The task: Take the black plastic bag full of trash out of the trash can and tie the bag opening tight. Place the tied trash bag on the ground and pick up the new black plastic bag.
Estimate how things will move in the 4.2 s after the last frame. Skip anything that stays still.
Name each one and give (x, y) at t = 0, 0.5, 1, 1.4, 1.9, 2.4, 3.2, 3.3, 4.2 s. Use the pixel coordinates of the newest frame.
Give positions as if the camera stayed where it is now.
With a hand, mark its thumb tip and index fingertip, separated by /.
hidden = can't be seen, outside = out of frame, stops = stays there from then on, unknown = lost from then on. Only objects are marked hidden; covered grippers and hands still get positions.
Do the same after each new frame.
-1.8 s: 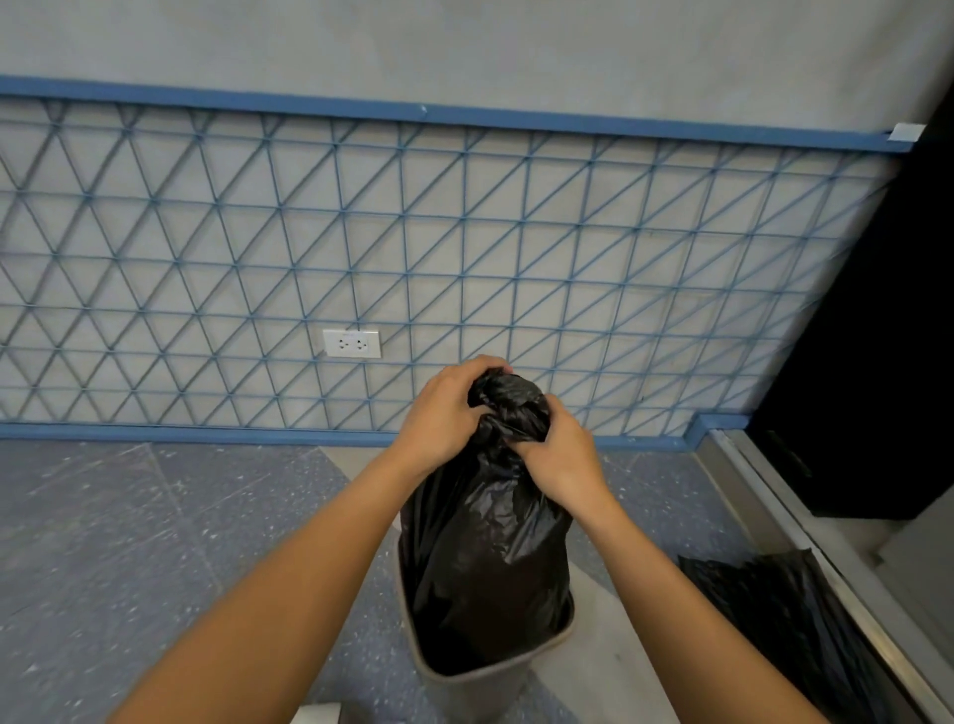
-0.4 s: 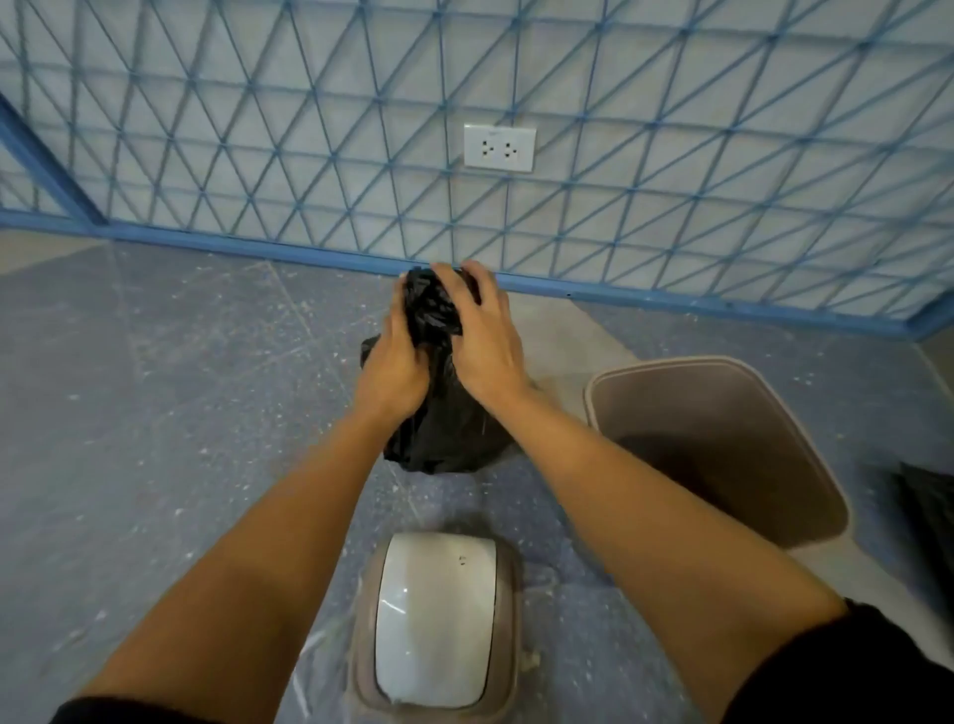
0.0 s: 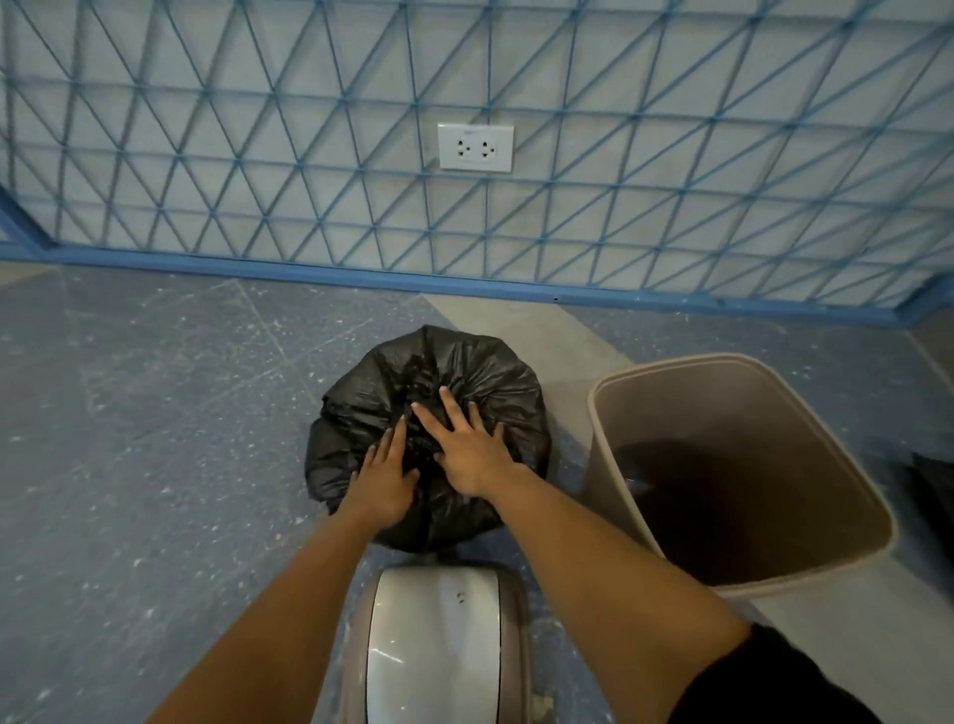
full tied black trash bag: (428, 433) (735, 129) stops
new empty black plastic bag: (938, 500) (938, 500) (938, 500) outside outside outside hidden hidden hidden
left hand: (415, 468)/(399, 413) (465, 320)/(451, 274) outside outside outside outside unknown
right hand: (438, 451)/(413, 401) (494, 317)/(491, 279) outside outside outside outside unknown

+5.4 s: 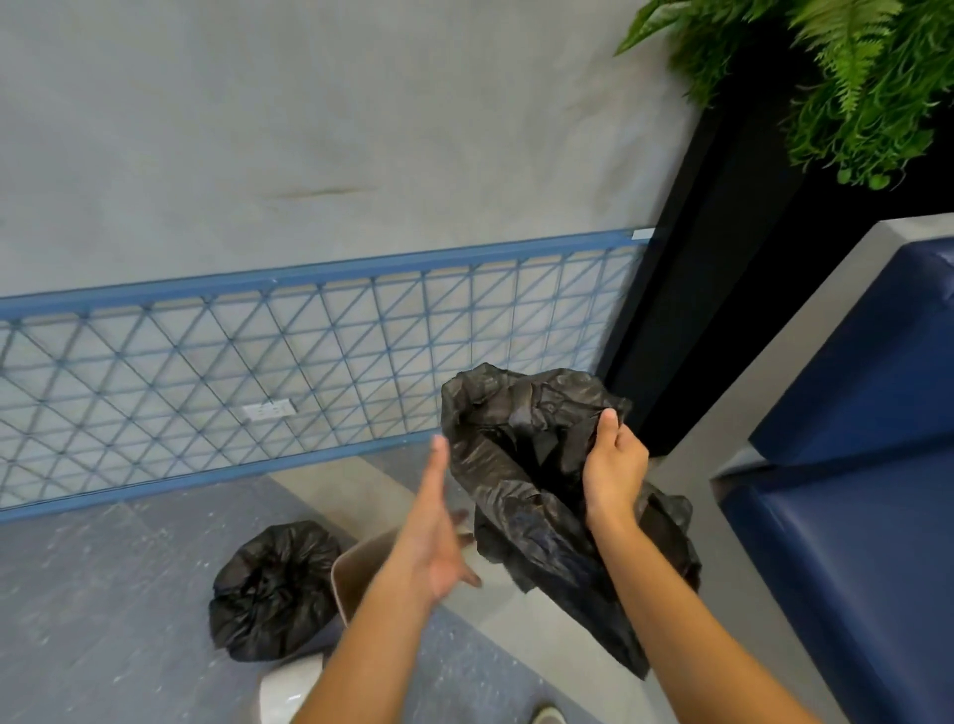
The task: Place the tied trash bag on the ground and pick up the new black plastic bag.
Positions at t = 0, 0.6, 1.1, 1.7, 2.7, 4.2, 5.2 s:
new empty black plastic bag: (555, 493) (570, 503) (550, 540) (527, 526) (559, 553) (589, 555) (420, 498)
left hand: (446, 441)/(466, 477) (483, 429)/(514, 453) (444, 456)/(427, 433) (482, 525)/(488, 528) (494, 512)/(507, 523) (485, 508)/(491, 512) (290, 485)/(317, 501)
right hand: (608, 411)/(602, 453) (627, 405)/(677, 350) (570, 421)/(560, 427) (589, 429)/(573, 423) (627, 435)/(619, 431) (681, 479)/(655, 494) (538, 448)/(530, 450)

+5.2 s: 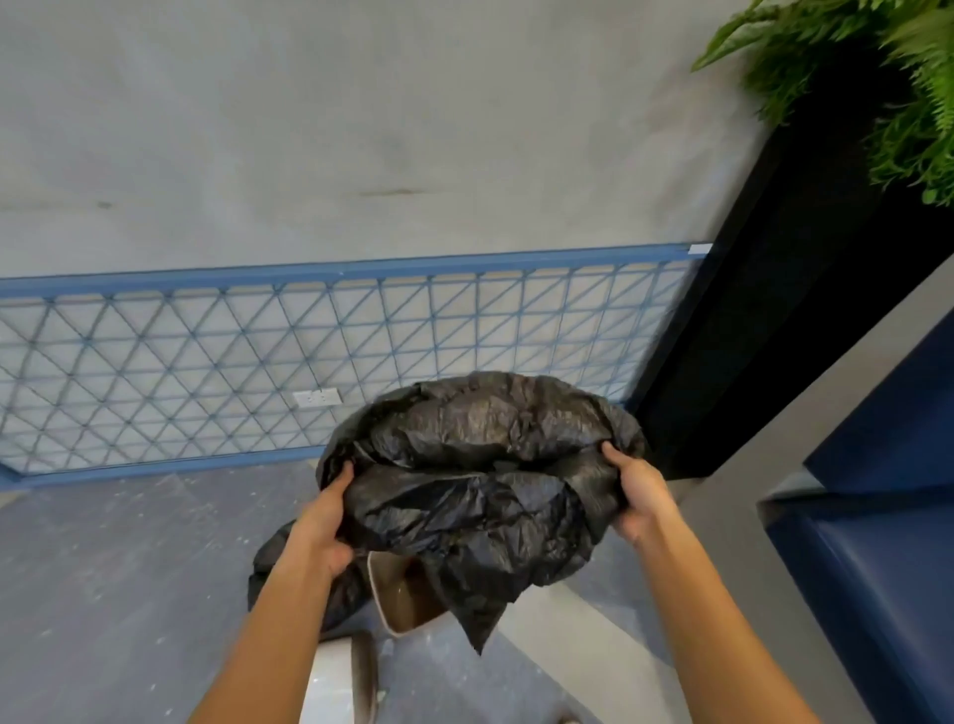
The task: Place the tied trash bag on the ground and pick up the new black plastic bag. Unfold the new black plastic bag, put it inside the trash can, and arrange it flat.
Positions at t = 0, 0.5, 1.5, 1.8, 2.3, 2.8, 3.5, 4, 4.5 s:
new empty black plastic bag: (477, 485) (382, 458) (408, 551) (414, 570) (431, 572) (417, 589) (423, 584) (422, 580) (418, 574)
left hand: (359, 460)/(378, 479) (276, 441)/(283, 454) unknown
right hand: (596, 447)/(585, 448) (484, 428)/(484, 434) unknown

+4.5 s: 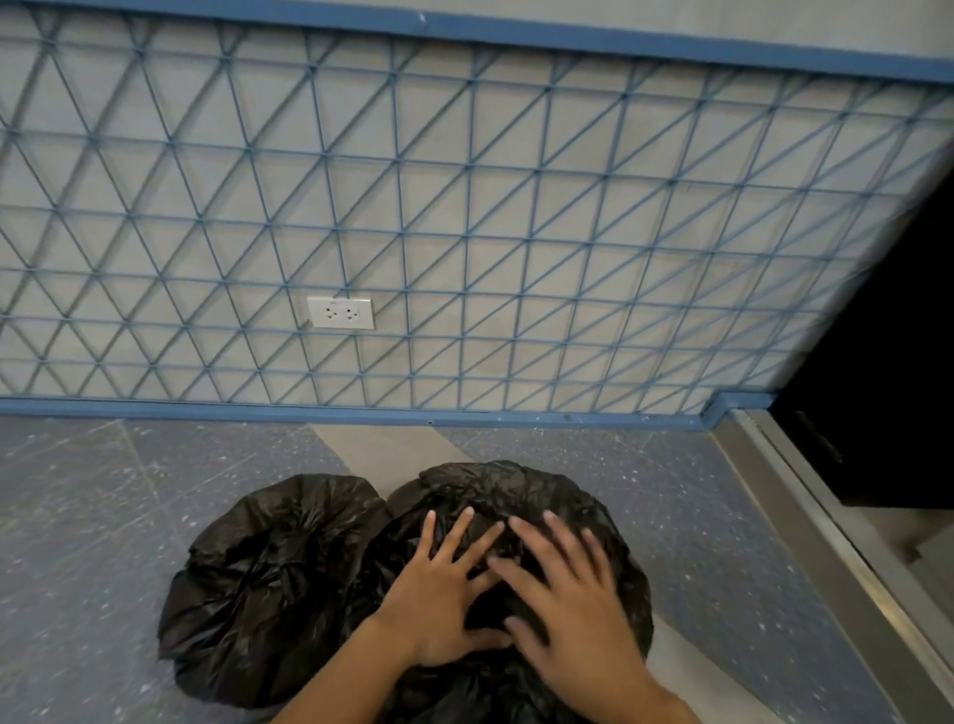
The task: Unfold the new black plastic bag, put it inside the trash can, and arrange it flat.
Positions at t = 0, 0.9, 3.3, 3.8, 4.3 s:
new empty black plastic bag: (499, 582) (505, 571) hidden (530, 612) (516, 617)
left hand: (510, 631)/(507, 556) (496, 592)/(498, 565) unknown

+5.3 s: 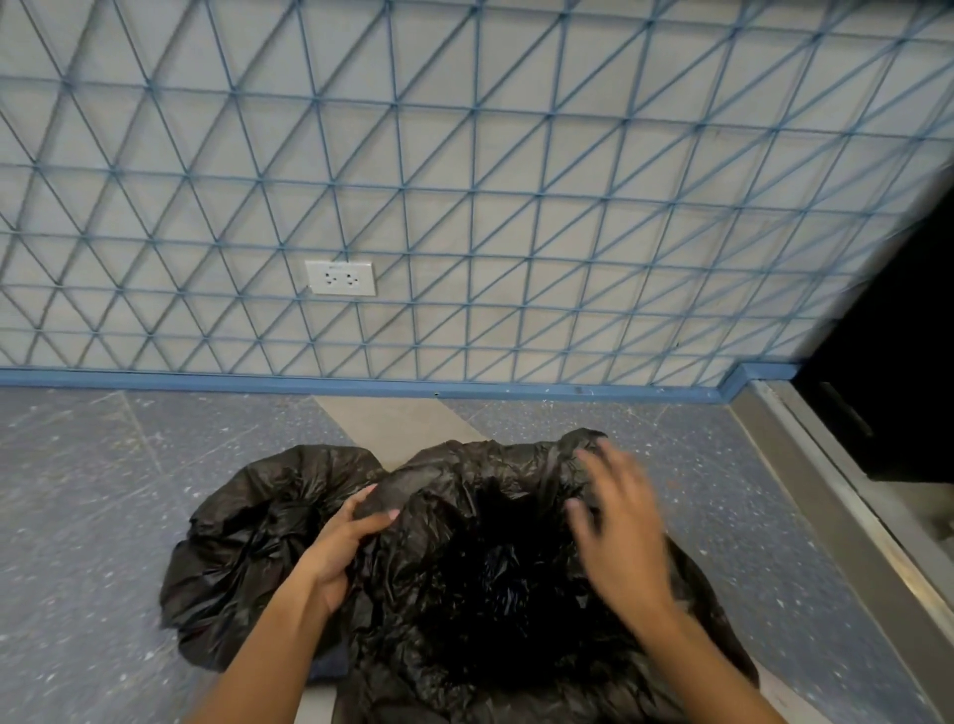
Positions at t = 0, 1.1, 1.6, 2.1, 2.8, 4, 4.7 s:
new empty black plastic bag: (522, 590) (500, 563) (516, 563) (518, 572) (495, 554) (504, 560) (508, 580)
left hand: (392, 510)/(390, 489) (432, 493)/(424, 445) (399, 467)/(405, 495) (376, 580)/(377, 596) (475, 612)/(519, 554) (501, 650)/(542, 616) (506, 624)/(513, 618)
right hand: (570, 494)/(580, 444) (466, 601)/(450, 582) (488, 600)/(471, 584) unknown

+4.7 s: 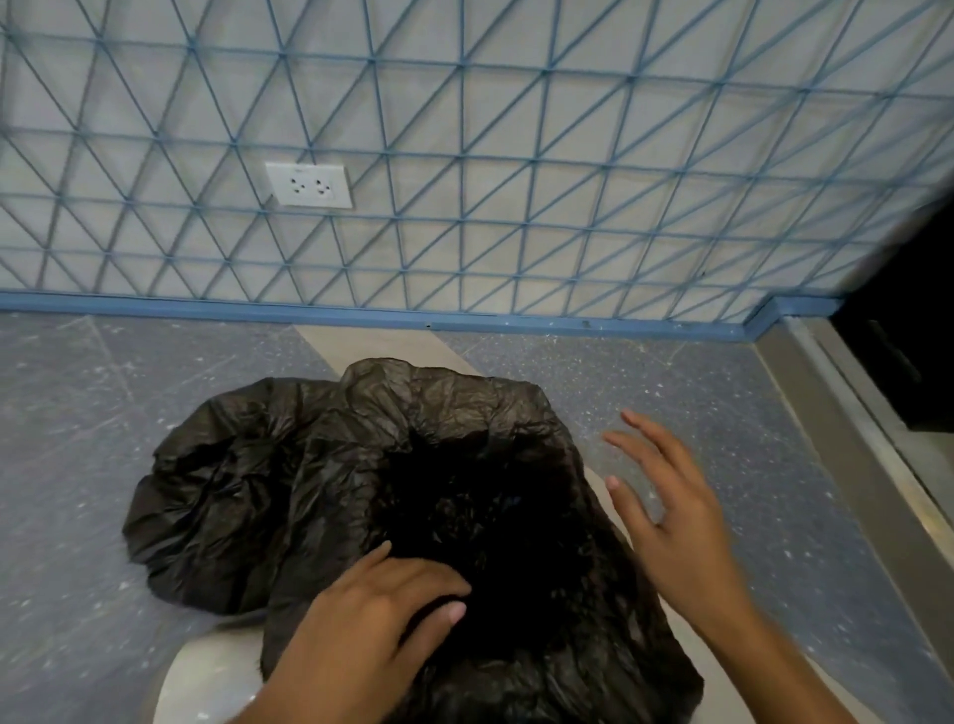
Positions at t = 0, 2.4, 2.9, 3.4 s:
left hand: (469, 599)/(483, 586) (475, 597)/(462, 591) (409, 476)/(425, 425) (403, 472)/(422, 420)

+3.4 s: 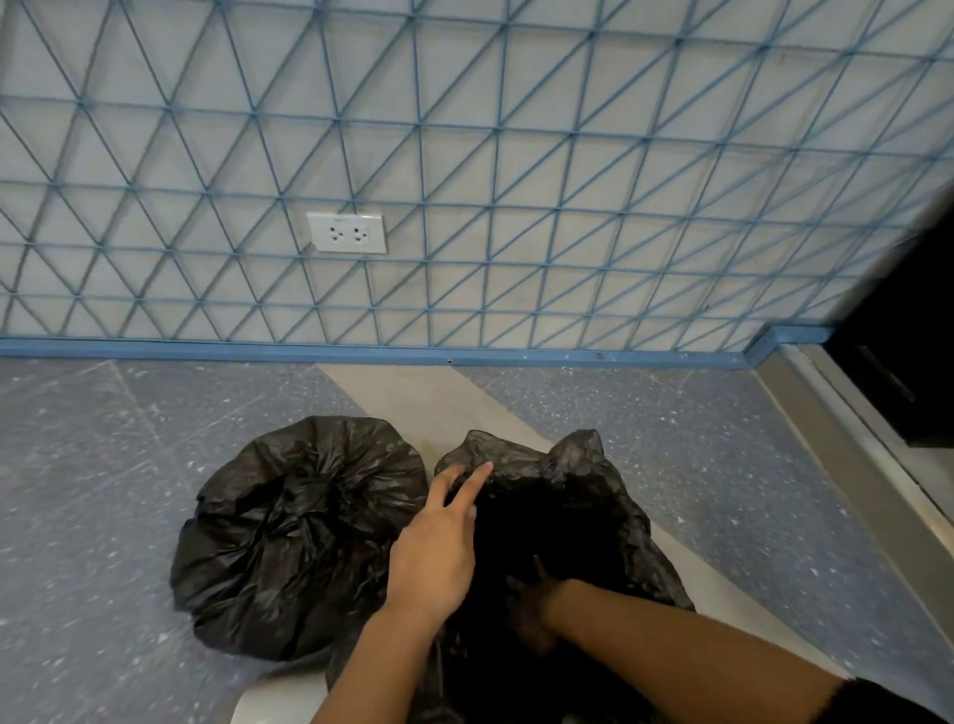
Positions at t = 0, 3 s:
new empty black plastic bag: (537, 575) (567, 578)
left hand: (473, 501)/(489, 450) (403, 488)/(412, 485)
right hand: (526, 637)/(503, 605) (409, 661)/(411, 559)

